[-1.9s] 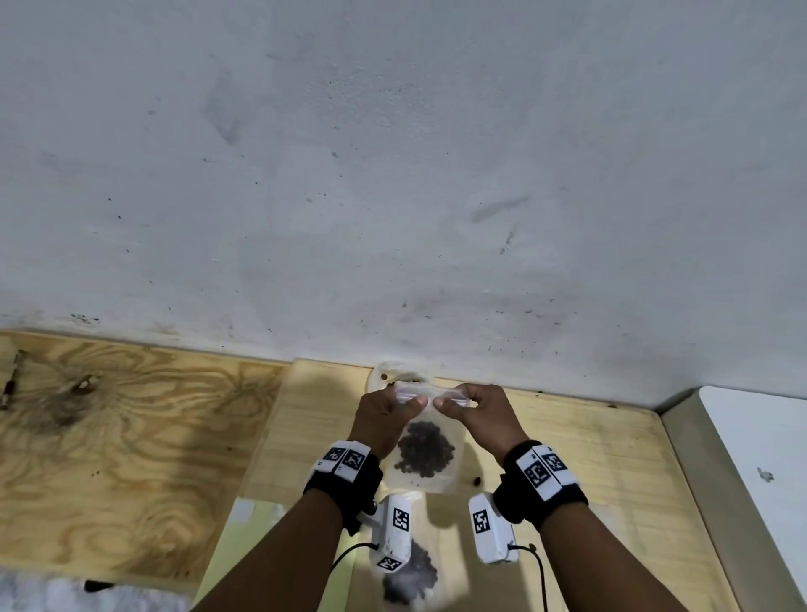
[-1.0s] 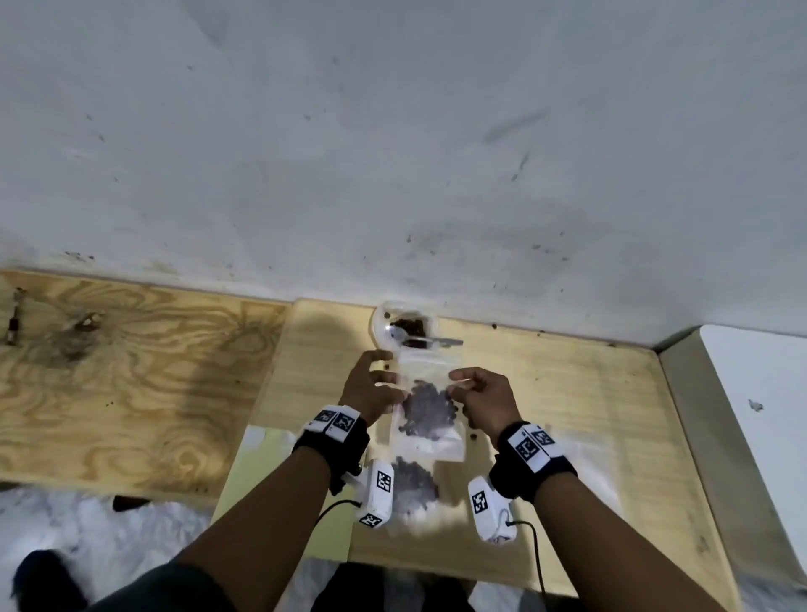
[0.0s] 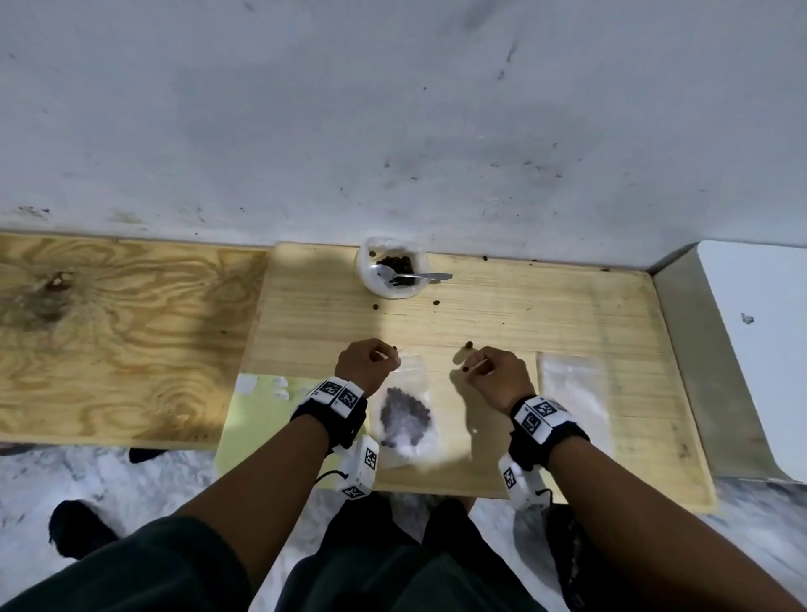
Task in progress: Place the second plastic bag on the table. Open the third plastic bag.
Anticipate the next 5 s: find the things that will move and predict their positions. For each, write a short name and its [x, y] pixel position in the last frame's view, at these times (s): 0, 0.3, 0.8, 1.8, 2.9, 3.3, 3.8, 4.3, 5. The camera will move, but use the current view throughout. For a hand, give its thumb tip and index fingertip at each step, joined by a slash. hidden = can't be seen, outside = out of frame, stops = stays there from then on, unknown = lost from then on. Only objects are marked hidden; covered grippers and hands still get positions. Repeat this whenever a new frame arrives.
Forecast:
clear plastic zip bag: [577, 396] [577, 396] [589, 404] [522, 372] [430, 355] [432, 338] [440, 305] [443, 317] [410, 312]
left hand: [399, 363]/[396, 362] [500, 374]/[506, 377] [564, 395]/[557, 391] [493, 344]/[515, 350] [430, 318]/[432, 331] [426, 314]/[423, 332] [470, 342]/[428, 276] [462, 363]/[445, 280] [430, 338]/[411, 299]
right hand: [474, 372]/[467, 370] [571, 384]/[580, 375] [595, 410]/[610, 405] [539, 359]/[540, 347] [440, 335]/[438, 332] [438, 323]/[451, 326] [463, 310]/[461, 301] [460, 329]/[436, 327] [438, 311]/[431, 309]

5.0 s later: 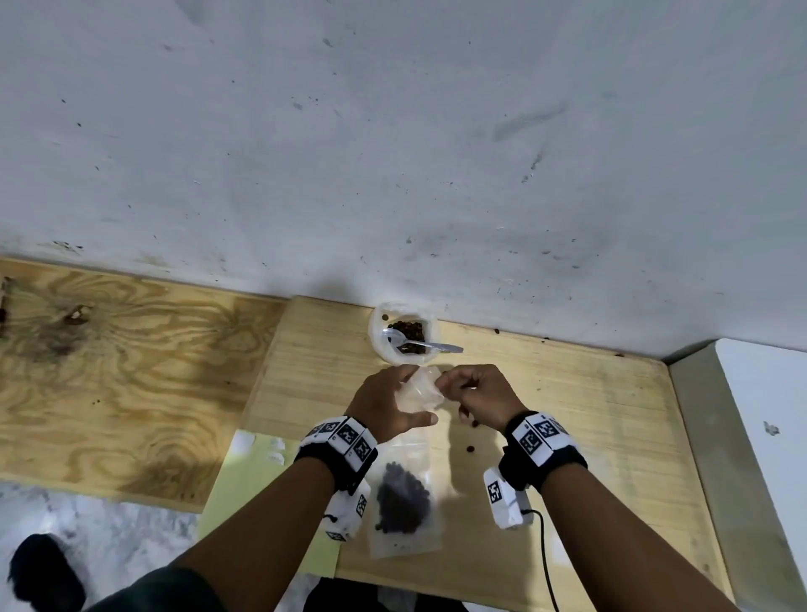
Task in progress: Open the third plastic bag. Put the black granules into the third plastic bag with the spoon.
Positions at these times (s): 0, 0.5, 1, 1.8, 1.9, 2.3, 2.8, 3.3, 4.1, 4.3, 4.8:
clear plastic zip bag: [419, 394] [379, 345] [383, 346] [385, 353] [386, 354] stops
metal spoon: [422, 343] [426, 339] [426, 313] [443, 337] [441, 343] [435, 347] [453, 329] [455, 325] [440, 347] [437, 351] [445, 352]
left hand: [437, 419]/[420, 373] [405, 348]/[379, 330] [408, 352]/[392, 339] [407, 363]/[381, 331] [409, 366]/[384, 333] [410, 373]/[382, 333] [411, 373]/[383, 334] [414, 369]/[384, 336] [410, 378]/[384, 335] stops
right hand: [446, 390]/[440, 387] [441, 344]/[451, 353] [444, 326]/[453, 335] [463, 353]/[473, 362] [460, 359]/[472, 369] [453, 363]/[470, 370] [488, 341]/[504, 347] [478, 337]/[492, 344] [454, 371]/[466, 383] [450, 373]/[463, 384] [461, 366]/[471, 377]

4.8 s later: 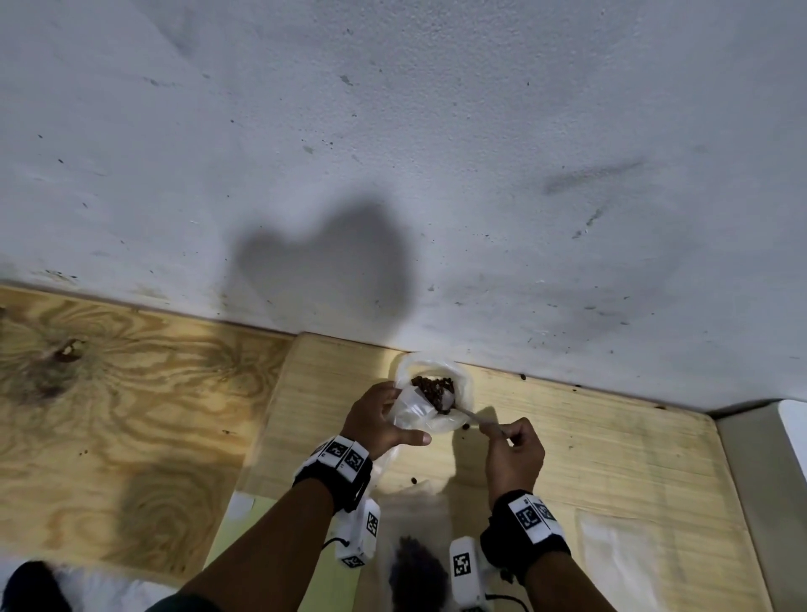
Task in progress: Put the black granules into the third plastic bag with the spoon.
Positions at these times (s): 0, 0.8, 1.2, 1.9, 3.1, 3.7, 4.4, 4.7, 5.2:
clear plastic zip bag: [407, 414] [408, 412] [415, 421] [406, 414] [413, 421] [405, 438] [448, 490] [470, 489] [476, 505]
metal spoon: [469, 414] [470, 405] [479, 409] [483, 403] [470, 400] [466, 411] hidden hidden hidden
left hand: [432, 442]/[399, 388] [430, 443]/[403, 386] [436, 447]/[412, 394] [424, 443]/[406, 392] [435, 447]/[413, 398] [435, 458]/[394, 394] [469, 452]/[437, 391] [442, 397]/[439, 408] [465, 413]/[449, 421]
right hand: [486, 426]/[498, 441] [496, 424]/[521, 438] [515, 420]/[536, 431] [502, 408]/[517, 419] [493, 403]/[514, 413] [492, 427]/[506, 439] [468, 429]/[482, 431] [495, 407]/[506, 379] [481, 421]/[504, 439]

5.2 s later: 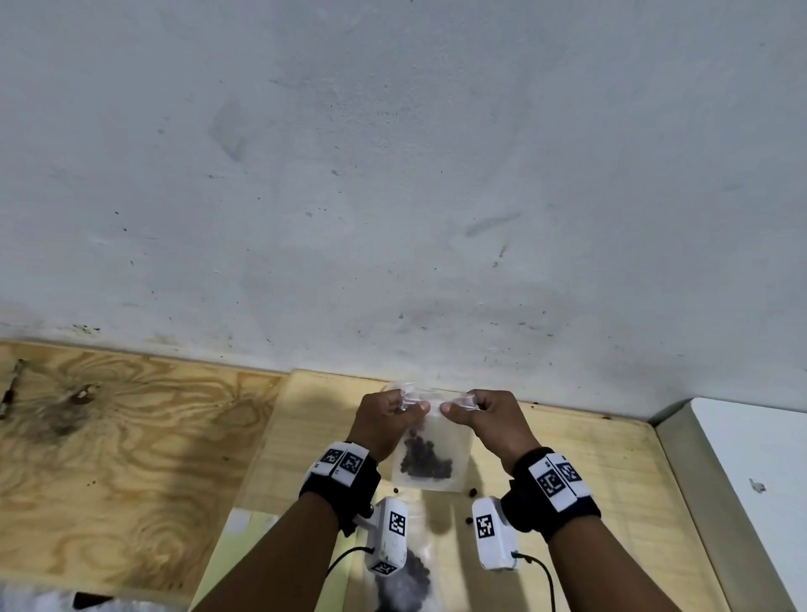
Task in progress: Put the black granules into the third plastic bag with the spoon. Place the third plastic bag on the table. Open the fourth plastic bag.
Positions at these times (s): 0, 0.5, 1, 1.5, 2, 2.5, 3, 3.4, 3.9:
clear plastic zip bag: [430, 442] [424, 444] [408, 536] [401, 571] [405, 564] stops
clear plastic zip bag: [587, 561] [587, 561] [587, 561] [587, 561] [587, 561] [588, 580] [593, 570] [556, 520] [463, 475]
left hand: [429, 402]/[418, 415] [404, 395]/[403, 415] [375, 520]/[377, 478] [373, 537]/[362, 498] [547, 532]/[542, 535] [588, 549]/[561, 538] [569, 542]/[571, 536] [538, 486]/[560, 487] [471, 443]/[451, 458]
right hand: [441, 407]/[458, 417] [454, 409]/[472, 408] [437, 532]/[434, 517] [423, 570]/[420, 550] [600, 555]/[604, 546] [615, 577]/[624, 575] [622, 578]/[638, 586] [597, 503]/[603, 466] [470, 468]/[466, 448]

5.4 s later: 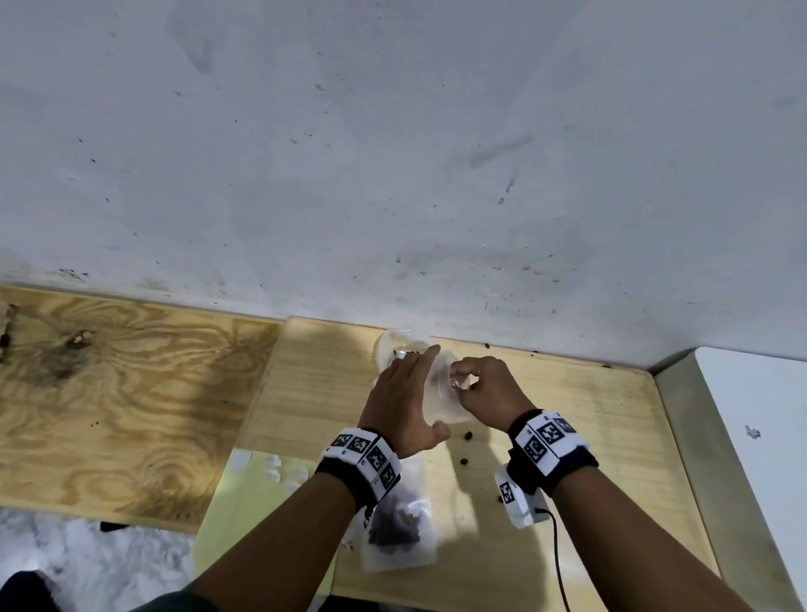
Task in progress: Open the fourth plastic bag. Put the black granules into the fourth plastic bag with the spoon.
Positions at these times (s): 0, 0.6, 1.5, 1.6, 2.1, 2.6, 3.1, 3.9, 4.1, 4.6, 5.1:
clear plastic zip bag: [441, 389] [419, 396] [386, 383] [386, 385] [391, 386] [391, 379] [389, 384] [388, 391] [389, 389] [389, 379] [394, 384]
metal spoon: [420, 375] [420, 375] [439, 364] [445, 357] [450, 360] [454, 364] [454, 370] [449, 377] [441, 379] [449, 368] [443, 366]
clear plastic tub of black granules: [402, 348] [402, 348] [402, 348] [402, 348] [402, 348] [423, 358] [419, 362] [420, 365] [420, 363] [413, 357] [417, 357]
left hand: [445, 428]/[433, 347] [429, 423]/[419, 367] [406, 374]/[399, 367] [405, 375]/[397, 366] [412, 392]/[400, 368] [405, 392]/[394, 360] [402, 403]/[391, 364] [402, 409]/[392, 368] [401, 406]/[393, 369] [403, 397]/[386, 360] [409, 401]/[390, 363]
right hand: [459, 391]/[447, 393] [445, 392]/[433, 387] [453, 368]/[457, 371] [455, 361]/[464, 365] [462, 367]/[473, 381] [468, 370]/[477, 379] [469, 374]/[478, 384] [466, 377]/[474, 386] [451, 381]/[463, 390] [473, 375]/[489, 383] [462, 367]/[482, 376]

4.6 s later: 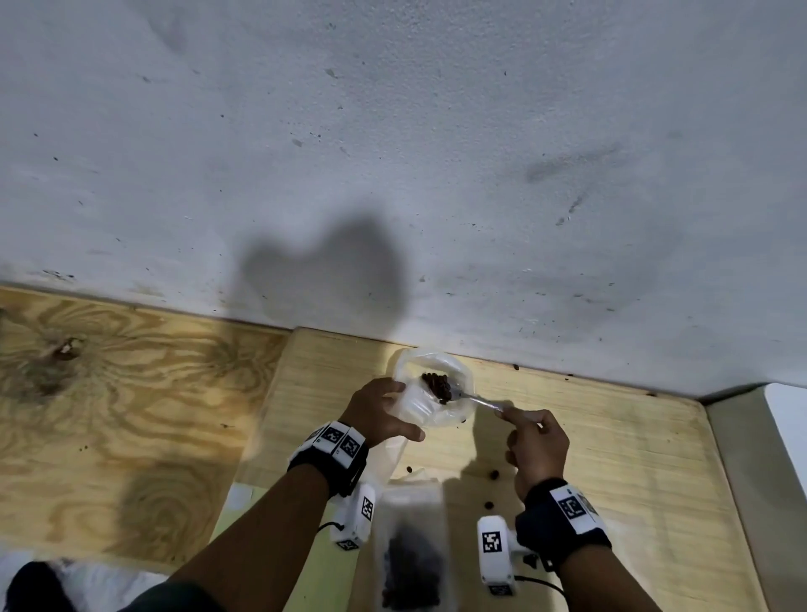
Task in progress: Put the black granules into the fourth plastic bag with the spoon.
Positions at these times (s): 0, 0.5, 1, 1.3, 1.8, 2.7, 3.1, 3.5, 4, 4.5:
clear plastic zip bag: [407, 414] [413, 419] [412, 423] [411, 423] [419, 428] [420, 426] [418, 429] [411, 421] stops
metal spoon: [475, 399] [472, 404] [476, 395] [463, 406] [468, 411] [475, 420] [477, 412] [468, 409] [461, 410] [483, 398]
clear plastic tub of black granules: [435, 386] [440, 387] [442, 389] [440, 388] [448, 392] [442, 390] [449, 399] [445, 394] [439, 391] [439, 390]
left hand: [424, 437]/[404, 387] [431, 442]/[408, 391] [429, 449]/[413, 397] [427, 451]/[415, 396] [429, 456]/[419, 401] [434, 454]/[414, 397] [427, 460]/[418, 404] [420, 447]/[412, 396] [418, 445]/[408, 394] [430, 446]/[407, 391]
right hand: [504, 411]/[523, 424] [494, 408]/[520, 426] [493, 410]/[503, 430] [480, 421]/[494, 442] [485, 419]/[496, 438] [499, 426]/[523, 443] [495, 415]/[509, 430] [488, 412]/[499, 426] [486, 424]/[501, 433] [516, 406]/[540, 421]

